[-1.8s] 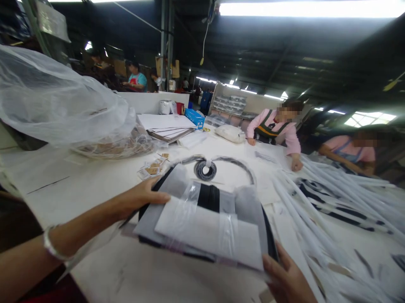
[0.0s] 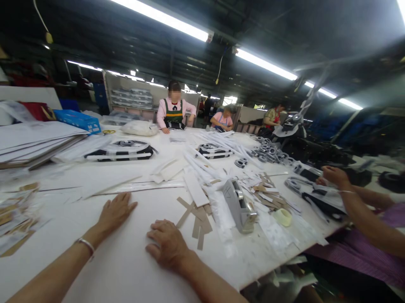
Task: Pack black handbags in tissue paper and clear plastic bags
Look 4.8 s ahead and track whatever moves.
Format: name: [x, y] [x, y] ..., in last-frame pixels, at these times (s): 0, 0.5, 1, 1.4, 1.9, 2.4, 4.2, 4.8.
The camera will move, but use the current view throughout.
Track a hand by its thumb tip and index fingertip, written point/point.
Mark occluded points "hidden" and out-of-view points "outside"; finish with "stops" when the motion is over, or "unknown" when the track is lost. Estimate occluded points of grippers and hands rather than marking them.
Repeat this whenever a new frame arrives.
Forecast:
black handbag with gold clasp and wrapped handle: hidden hidden hidden hidden [353, 147] [353, 147] [34, 273] outside
right hand: [146, 250]/[145, 238] [146, 248]/[149, 237] [150, 256]/[149, 238] [177, 297]/[168, 271] [284, 213]/[278, 216] [271, 174]/[275, 171] [147, 147]/[147, 154] [160, 207]/[172, 193]

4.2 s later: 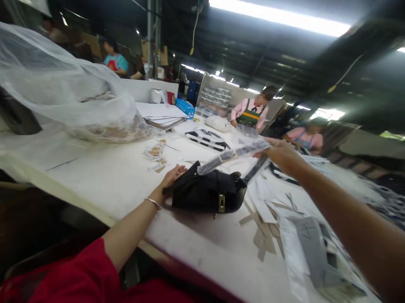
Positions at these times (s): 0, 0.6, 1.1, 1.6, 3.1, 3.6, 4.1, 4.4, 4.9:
black handbag with gold clasp and wrapped handle: [208, 190] [208, 196] [243, 208] [246, 206] [237, 204] [232, 205] [228, 205] [230, 205] [232, 201]
small clear plastic sleeve: hidden hidden hidden hidden hidden hidden [286, 223] [279, 218] [288, 226]
long clear plastic strip: [293, 257] [293, 257] [293, 257] [293, 257] [264, 213] [263, 238] stops
left hand: [181, 163]/[186, 168] [183, 200]/[179, 181] [213, 225]/[195, 208] [215, 224]/[200, 214] [208, 212]/[200, 214] unknown
right hand: [255, 143]/[251, 148] [241, 195]/[246, 189] [241, 198]/[235, 195] [280, 249]/[273, 243] [260, 203]/[257, 205] [284, 227]/[282, 220] [285, 231]/[287, 216] [282, 221]/[276, 212] [288, 245]/[285, 243]

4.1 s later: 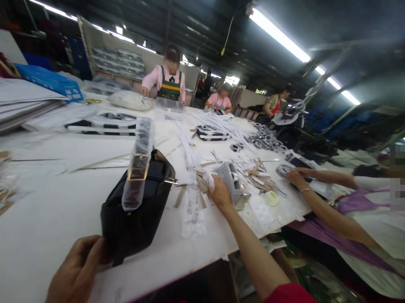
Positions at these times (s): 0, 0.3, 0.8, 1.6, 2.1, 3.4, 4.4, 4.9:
small clear plastic sleeve: [211, 180] [207, 179] [213, 182] [215, 187] [214, 190] outside outside outside
left hand: [103, 239]/[101, 242] [105, 238]/[103, 242] [104, 240]/[104, 244] [102, 243]/[103, 246] [92, 244]/[93, 245] outside outside outside
right hand: [212, 187]/[212, 174] [209, 180]/[205, 175] [215, 196]/[214, 196] [223, 197]/[221, 197] [224, 197]/[222, 197] [117, 292]/[125, 286] unknown

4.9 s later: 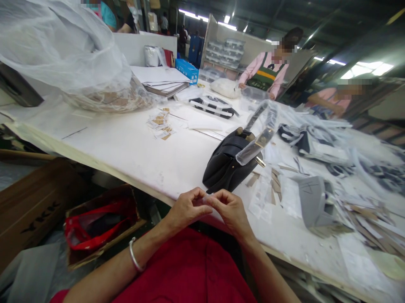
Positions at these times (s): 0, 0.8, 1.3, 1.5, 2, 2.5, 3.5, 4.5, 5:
black handbag with gold clasp and wrapped handle: [231, 163] [229, 159] [229, 159] [229, 159] [230, 158] [231, 160] [237, 157] [231, 157] [232, 157]
small clear plastic sleeve: [204, 205] [196, 199] [195, 203] [196, 204] [197, 207] [201, 218] [221, 185] [225, 174] [227, 174]
left hand: [211, 208]/[207, 204] [195, 198]/[192, 200] [195, 206]/[192, 206] [197, 208]/[193, 208] [199, 208]/[194, 208] [208, 199]/[204, 204] [220, 164]/[218, 167] [221, 180]/[227, 167] [226, 193]/[238, 180]
right hand: [207, 198]/[211, 204] [216, 190]/[219, 191] [217, 189]/[218, 186] [218, 188]/[220, 186] [216, 190]/[217, 189] [217, 190]/[216, 190] [234, 171]/[229, 177] [230, 164]/[228, 173] [231, 161]/[233, 175]

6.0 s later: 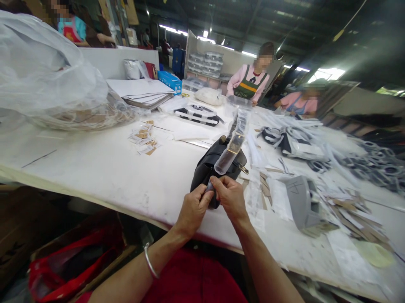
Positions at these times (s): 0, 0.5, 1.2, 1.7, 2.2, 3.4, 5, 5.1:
small clear plastic sleeve: [209, 192] [205, 203] [207, 189] [207, 189] [210, 192] [207, 229] hidden hidden
piece of clear tape: hidden hidden [336, 202] [339, 205] [311, 227] [217, 190] hidden hidden
left hand: [212, 191]/[210, 200] [217, 185]/[215, 193] [221, 187]/[214, 192] [221, 188]/[213, 192] [219, 187]/[215, 194] [218, 195]/[219, 203] unknown
right hand: [212, 176]/[216, 190] [218, 174]/[217, 186] [344, 206]/[339, 211] [343, 211]/[342, 216] [312, 227]/[312, 233] [213, 192]/[218, 197] [207, 193]/[210, 190] [213, 193]/[213, 189]

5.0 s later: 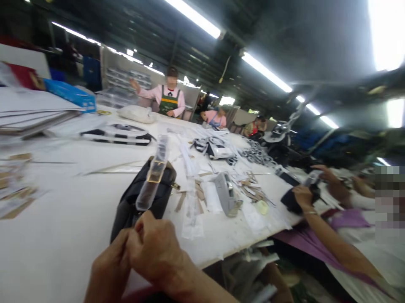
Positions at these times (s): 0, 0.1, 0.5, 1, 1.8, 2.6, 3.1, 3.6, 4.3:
black handbag with gold clasp and wrapped handle: [144, 200] [147, 198] [146, 198] [145, 197] [142, 200] [137, 204] [134, 206] [121, 200] [123, 205]
small clear plastic sleeve: hidden hidden hidden [134, 238] [136, 246] [136, 246] [78, 248] hidden hidden
right hand: [128, 237]/[135, 229] [138, 231]/[140, 225] unknown

